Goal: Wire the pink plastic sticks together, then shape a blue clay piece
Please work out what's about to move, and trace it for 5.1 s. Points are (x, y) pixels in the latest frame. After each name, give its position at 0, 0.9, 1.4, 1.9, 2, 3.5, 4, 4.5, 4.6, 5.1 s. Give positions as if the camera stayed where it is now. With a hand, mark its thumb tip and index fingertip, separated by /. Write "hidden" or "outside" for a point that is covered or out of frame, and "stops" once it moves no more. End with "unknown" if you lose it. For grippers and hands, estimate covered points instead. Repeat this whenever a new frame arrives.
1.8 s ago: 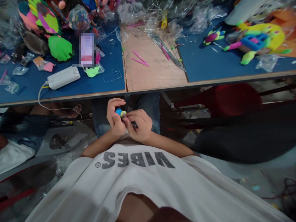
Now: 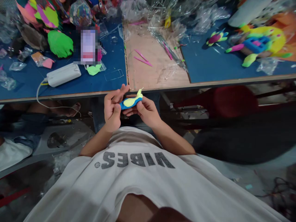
blue clay lump: (129, 105) outside (129, 24) (120, 20) (120, 18) (134, 36) (131, 22) (124, 26) (126, 29) (136, 18)
pale yellow clay piece: (132, 100) (132, 9) hidden hidden hidden hidden hidden hidden hidden hidden
right hand: (136, 103)/(126, 101) outside (129, 26)/outside (157, 72)/(159, 55) (161, 73)/(161, 68) (127, 37)/(130, 35) (131, 35)/(127, 12) (125, 40)/(119, 16) (125, 41)/(119, 22) (145, 14)/outside

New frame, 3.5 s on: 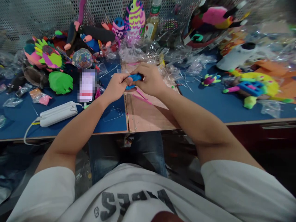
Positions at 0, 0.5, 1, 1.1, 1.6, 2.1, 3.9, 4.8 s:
blue clay lump: (134, 80) (132, 71) (124, 74) (127, 76) (136, 66) (136, 75) (142, 67) (130, 70)
right hand: (128, 81)/(130, 78) (132, 84)/(127, 62) (126, 84)/(120, 66) (125, 84)/(120, 69) (144, 64)/(150, 44) (133, 74)/(135, 71) (135, 72)/(134, 56) unknown

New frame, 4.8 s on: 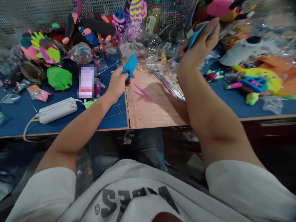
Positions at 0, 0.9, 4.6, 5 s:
blue clay lump: (130, 65) (142, 70) (133, 77) (122, 65)
left hand: (129, 73)/(134, 73) (143, 69)/(140, 78) (134, 62)/(122, 83) (99, 52)/(122, 67)

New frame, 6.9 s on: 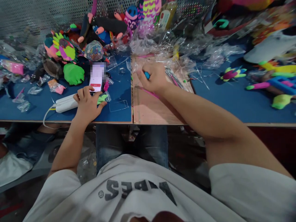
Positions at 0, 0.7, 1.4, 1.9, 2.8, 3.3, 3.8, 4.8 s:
blue clay lump: (147, 75) (144, 82) (155, 66) (147, 74) (143, 83) (160, 65) (150, 73) (155, 66)
magenta clay piece: (106, 86) (107, 85) (138, 66) hidden hidden (137, 58) (137, 65) (136, 71)
clear plastic wrapper of magenta clay: (107, 85) (108, 83) (139, 67) (137, 73) (137, 68) (139, 60) (137, 66) (137, 69)
left hand: (106, 103)/(102, 95) (110, 90)/(104, 89) (137, 68)/(133, 69) (139, 75)/(134, 73) (134, 76)/(134, 82) (126, 50)/(122, 69) (134, 65)/(135, 66) (136, 64)/(140, 63)
right hand: (138, 72)/(146, 79) (136, 81)/(131, 82) (139, 64)/(139, 72) (138, 77)/(139, 80) (134, 80)/(137, 81) (148, 60)/(147, 72) (137, 70)/(137, 66) (145, 61)/(142, 69)

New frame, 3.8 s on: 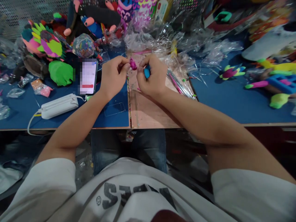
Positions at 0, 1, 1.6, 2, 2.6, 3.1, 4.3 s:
blue clay lump: (147, 73) (153, 65) (147, 67) (150, 64) (157, 59) (151, 64) (146, 50)
magenta clay piece: (133, 64) (132, 70) (136, 73) (135, 66) (150, 71) (155, 60) (145, 51)
clear plastic wrapper of magenta clay: (133, 65) (133, 69) (133, 71) (131, 66) (132, 66) (133, 76) (142, 63)
left hand: (129, 64)/(130, 65) (132, 63)/(136, 62) (128, 64)/(132, 61) (132, 61)/(130, 58) (130, 69)/(128, 66) (131, 60)/(135, 61) (127, 60)/(130, 54)
right hand: (133, 70)/(133, 65) (142, 59)/(139, 68) (137, 59)/(141, 67) unknown

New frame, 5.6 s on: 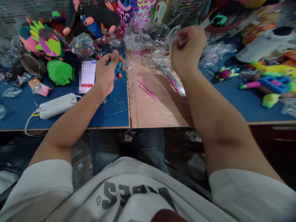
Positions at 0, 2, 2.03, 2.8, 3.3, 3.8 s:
blue clay lump: (117, 67) (154, 52) (152, 52) (155, 53) (139, 61) (138, 58)
magenta clay piece: hidden (122, 70) (123, 70) (130, 65) (136, 61) (128, 55)
left hand: (117, 47)/(119, 61) (116, 45)/(130, 63) (113, 43)/(130, 61) (138, 66)/(137, 68) (140, 65)/(140, 57) (136, 65)/(133, 51)
right hand: (172, 45)/(173, 40) (129, 67)/(129, 52) (129, 67)/(129, 52) unknown

